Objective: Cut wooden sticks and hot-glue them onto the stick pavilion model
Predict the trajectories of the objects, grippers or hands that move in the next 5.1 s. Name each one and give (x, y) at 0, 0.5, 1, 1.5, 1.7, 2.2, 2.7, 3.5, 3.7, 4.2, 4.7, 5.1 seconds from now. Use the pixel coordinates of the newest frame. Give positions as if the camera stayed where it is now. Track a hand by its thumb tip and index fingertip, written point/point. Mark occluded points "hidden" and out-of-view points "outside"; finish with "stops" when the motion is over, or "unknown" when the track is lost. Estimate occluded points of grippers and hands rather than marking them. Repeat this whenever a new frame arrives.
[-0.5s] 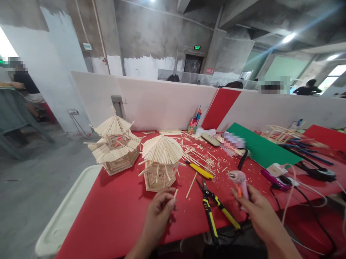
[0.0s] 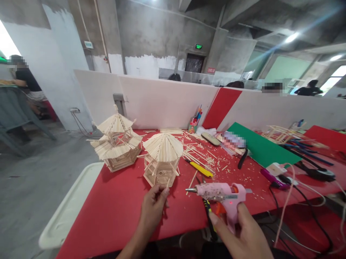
pink hot glue gun: (223, 197) (195, 174) (188, 172) stops
short wooden stick: (168, 185) (160, 175) (157, 175) (158, 175) (157, 175) (158, 174) (157, 171) stops
left hand: (169, 187)/(169, 194) (161, 179)/(161, 182) (159, 178)/(161, 181) (158, 178)/(161, 181) (159, 178)/(162, 181) (158, 178)/(161, 181) (160, 173)/(160, 178) (159, 174)/(159, 178) (160, 174)/(159, 178) (161, 172)/(159, 176) (161, 172)/(158, 177) (157, 170)/(157, 177)
right hand: (213, 209)/(220, 212) (190, 181)/(199, 180) (187, 179)/(192, 179) (188, 179)/(192, 177) (188, 179)/(192, 178) (187, 179)/(191, 178) (186, 177)/(190, 175) (185, 178)/(189, 175) (186, 178)/(193, 173) (186, 178)/(193, 172) (184, 175)/(192, 172) (183, 176)/(190, 172)

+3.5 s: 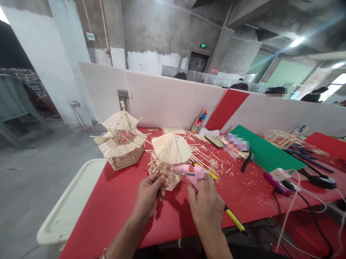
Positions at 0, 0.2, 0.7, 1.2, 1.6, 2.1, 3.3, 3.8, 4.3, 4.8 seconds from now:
pink hot glue gun: (192, 173) (194, 174) (196, 173) (194, 172) (194, 172) (195, 173) (196, 173) (225, 185) (247, 189) (243, 187)
left hand: (168, 175)/(166, 179) (168, 175)/(166, 180) (170, 173)/(166, 177) (169, 173)/(165, 178) (165, 171)/(164, 178) (164, 173)/(164, 179) (163, 172)/(165, 178) (170, 191)/(171, 196) (197, 190)/(198, 192) unknown
right hand: (194, 181)/(197, 178) (194, 181)/(201, 176) (194, 180)/(202, 175) (193, 178)/(200, 174) (192, 178)/(199, 175) (194, 179)/(201, 176) (193, 180)/(201, 177) (216, 196)/(224, 199) (249, 200)/(249, 196) (247, 195)/(247, 188)

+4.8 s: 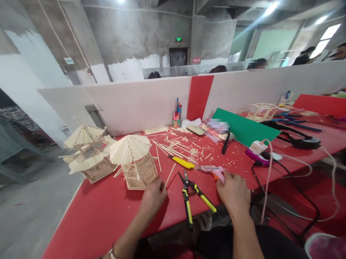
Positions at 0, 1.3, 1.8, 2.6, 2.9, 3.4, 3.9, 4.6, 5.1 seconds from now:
single-roof stick pavilion model: (134, 160) (134, 160) (133, 165) (127, 168) (123, 170) (131, 169) (122, 175) stops
long wooden stick: hidden (130, 187) (122, 193) (130, 199) (132, 200) (140, 202) (120, 202) (113, 193) (113, 193)
right hand: (220, 179)/(222, 172) (149, 190)/(146, 184) (142, 182)/(148, 182) (152, 180)/(151, 173) (150, 189)/(144, 186) (149, 189)/(142, 186) (157, 186)/(153, 183) (135, 196)/(135, 190) (134, 197)/(131, 196)

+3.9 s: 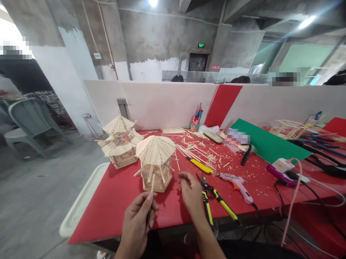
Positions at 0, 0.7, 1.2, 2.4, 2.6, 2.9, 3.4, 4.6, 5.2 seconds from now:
yellow and black cutting pliers: (210, 196) (210, 196) (210, 196) (210, 196) (210, 196) (207, 195) (208, 218) (204, 218) (202, 214)
long wooden stick: (152, 186) (143, 178) (144, 177) (144, 177) (143, 176) (151, 188) (181, 185) (193, 191) (173, 197)
left hand: (154, 194)/(156, 199) (142, 183)/(145, 187) (142, 181)/(144, 188) (144, 181)/(145, 189) (141, 181)/(143, 186) (149, 200)/(150, 201) (179, 191)/(180, 200) (191, 200)/(191, 210) (177, 198)/(177, 204)
right hand: (181, 180)/(176, 176) (161, 184)/(160, 179) (160, 185)/(156, 184) (160, 185)/(157, 185) (163, 186)/(161, 182) (195, 211)/(210, 189) (225, 248)/(211, 206) (220, 249)/(201, 209) (213, 244)/(194, 225)

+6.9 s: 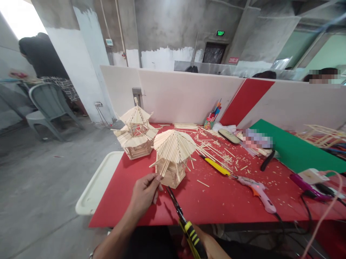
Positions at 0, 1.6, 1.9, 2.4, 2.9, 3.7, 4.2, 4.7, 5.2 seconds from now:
yellow and black cutting pliers: (186, 226) (206, 229) (216, 228) (224, 229) (227, 213) (228, 218) (220, 185) (214, 182) (217, 184)
long wooden stick: (163, 172) (198, 196) (211, 197) (221, 195) (199, 178) (212, 185) (195, 189) (177, 193) (161, 197)
left hand: (163, 174)/(162, 188) (191, 204)/(185, 223) (207, 204)/(200, 221) (219, 200)/(216, 211) (205, 178)/(205, 178) (210, 183)/(211, 191) (198, 180)/(199, 181) (191, 183)/(193, 185) (158, 198)/(159, 208)
right hand: outside/(181, 245) outside/(203, 216) outside/(213, 217) (240, 258)/(221, 212) (249, 254)/(219, 223) (245, 245)/(225, 216) (228, 196)/(233, 181) (214, 182)/(213, 174) (177, 183)/(177, 176)

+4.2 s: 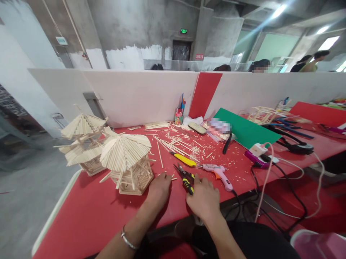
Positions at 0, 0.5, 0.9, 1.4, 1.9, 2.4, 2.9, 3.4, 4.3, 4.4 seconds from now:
yellow and black cutting pliers: (188, 181) (180, 180) (183, 182) stops
pink hot glue gun: (218, 173) (218, 173) (218, 173) (218, 173) (218, 173) (218, 173) (218, 173) (214, 170) (219, 170) (229, 172)
single-roof stick pavilion model: (129, 163) (129, 163) (130, 167) (136, 168) (135, 168) (130, 169) (131, 164) (131, 163) (132, 166) (130, 167)
long wooden stick: (158, 195) (139, 205) (120, 215) (120, 206) (126, 202) (130, 203) (133, 199) (141, 197) (137, 202) (133, 201)
left hand: (166, 183)/(169, 183) (158, 189)/(162, 189) (116, 218)/(118, 230) (116, 210)/(122, 209) (123, 204)/(128, 205) (124, 205)/(131, 203) (127, 200)/(133, 198) (135, 198)/(140, 196) (130, 203)/(138, 201) (127, 206)/(135, 202)
right hand: (193, 192)/(198, 175) (177, 182)/(178, 173) (139, 194)/(143, 185) (159, 180)/(159, 170) (156, 188)/(158, 178) (150, 194)/(149, 181) (162, 187)/(158, 179) (214, 176)/(215, 167) (222, 179)/(223, 180) (216, 182)/(218, 186)

